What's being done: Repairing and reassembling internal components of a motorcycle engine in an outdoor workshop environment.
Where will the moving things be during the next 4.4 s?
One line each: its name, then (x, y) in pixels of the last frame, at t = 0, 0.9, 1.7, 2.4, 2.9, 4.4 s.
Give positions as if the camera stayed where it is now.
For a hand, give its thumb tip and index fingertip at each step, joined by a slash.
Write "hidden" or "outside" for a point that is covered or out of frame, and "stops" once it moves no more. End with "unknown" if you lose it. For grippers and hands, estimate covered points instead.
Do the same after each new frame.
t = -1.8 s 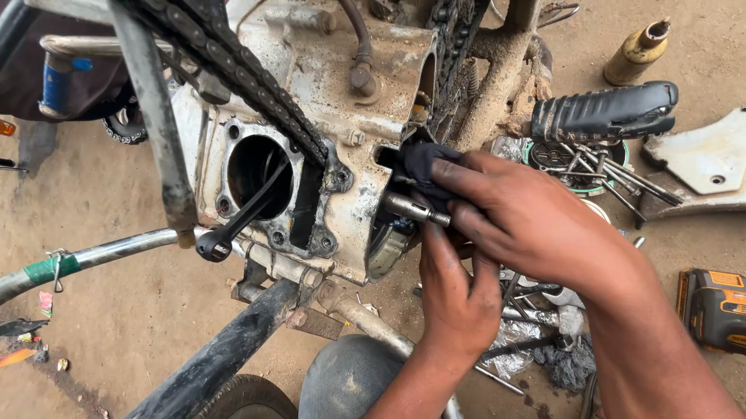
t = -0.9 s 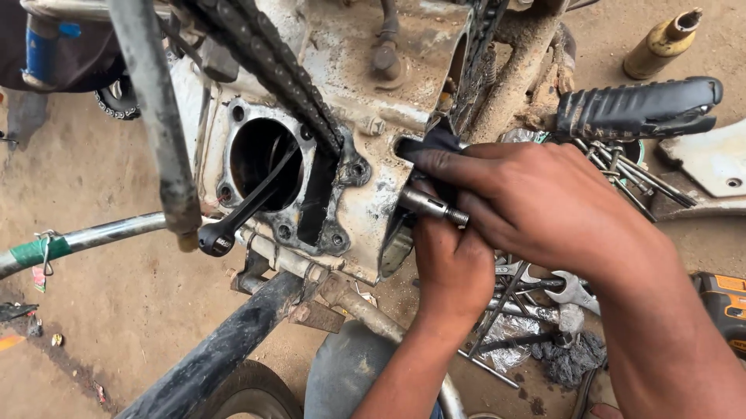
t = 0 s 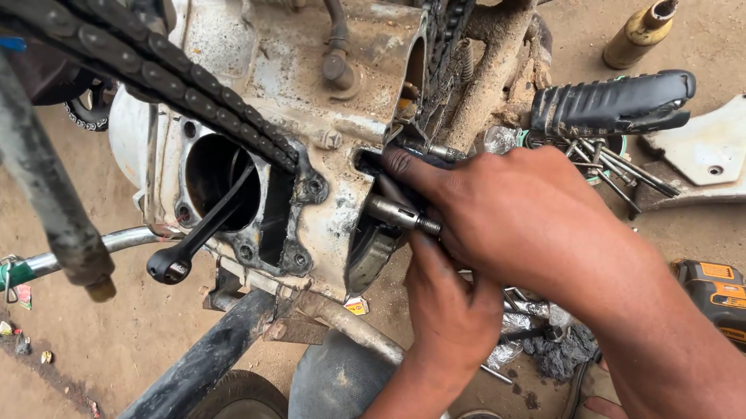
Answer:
dark navy cloth rag: (410, 149) (420, 149) (427, 173) stops
left hand: (493, 248)/(436, 205) (499, 218)/(417, 168) (467, 225)/(434, 199) (471, 233)/(434, 196) (508, 247)/(461, 208) (474, 263)/(390, 189)
right hand: (427, 219)/(409, 162) (453, 202)/(414, 163) (449, 224)/(396, 173) (445, 239)/(398, 173) (472, 249)/(406, 180) (581, 254)/(591, 245)

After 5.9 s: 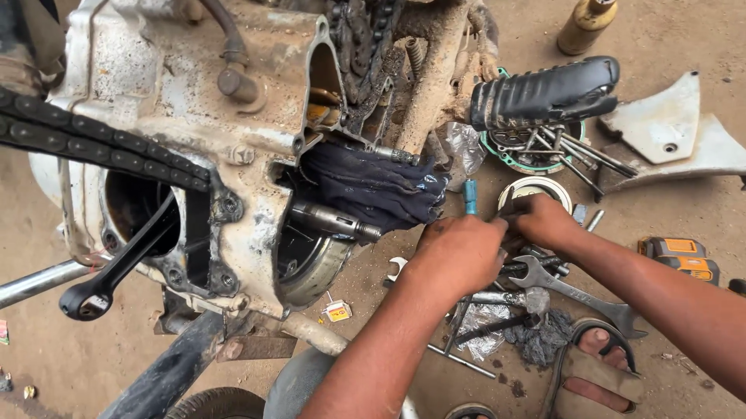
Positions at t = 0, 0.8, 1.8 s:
T-handle screwdriver with long steel shaft: (462, 310) (462, 310) (463, 328)
left hand: (493, 255)/(489, 235) (491, 252)/(489, 235) (483, 279)/(493, 260)
right hand: (511, 222)/(505, 220) (502, 244)/(495, 237) (476, 324)/(469, 316)

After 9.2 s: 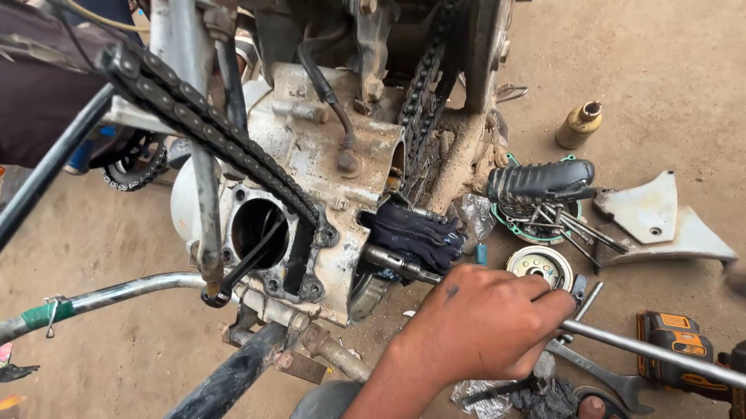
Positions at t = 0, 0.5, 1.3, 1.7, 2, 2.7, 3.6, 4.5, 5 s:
T-handle screwdriver with long steel shaft: (571, 326) (567, 311) (530, 313) (538, 309) (524, 292) (526, 321) (490, 333) (523, 377) (514, 365)
left hand: (535, 329)/(541, 314) (501, 299)/(504, 299) (442, 274)/(449, 266) (422, 265)/(433, 253) (396, 265)/(418, 245) (411, 275)/(421, 260) (403, 268)/(429, 270) (414, 274)/(426, 254) (405, 280)/(415, 263)

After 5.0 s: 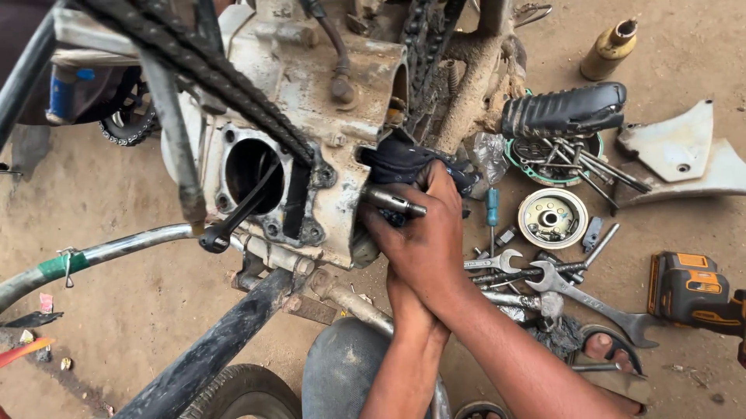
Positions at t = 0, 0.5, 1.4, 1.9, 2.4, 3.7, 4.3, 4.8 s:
T-handle screwdriver with long steel shaft: (525, 332) (525, 328) (502, 312) hidden hidden (486, 310) (472, 304) (461, 284)
right hand: (368, 217)/(377, 192) (374, 219)/(379, 194) (371, 223)/(382, 195) (367, 220)/(375, 190) (365, 223)/(372, 196) (367, 228)/(371, 202) (467, 223)/(463, 213) (536, 235)/(543, 229)

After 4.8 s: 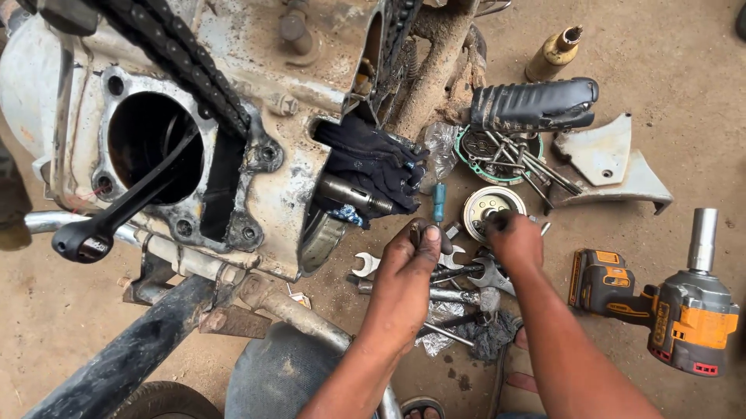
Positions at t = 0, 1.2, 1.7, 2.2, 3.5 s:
T-handle screwdriver with long steel shaft: (422, 279) (478, 342) (520, 311) (533, 292) (532, 253)
left hand: (435, 230)/(443, 253) (429, 226)/(460, 251) (403, 181)/(442, 191) (405, 178)/(434, 160) (409, 180)/(431, 166)
right hand: (486, 224)/(492, 219) (530, 375)/(506, 384) (680, 408)/(614, 382) unknown

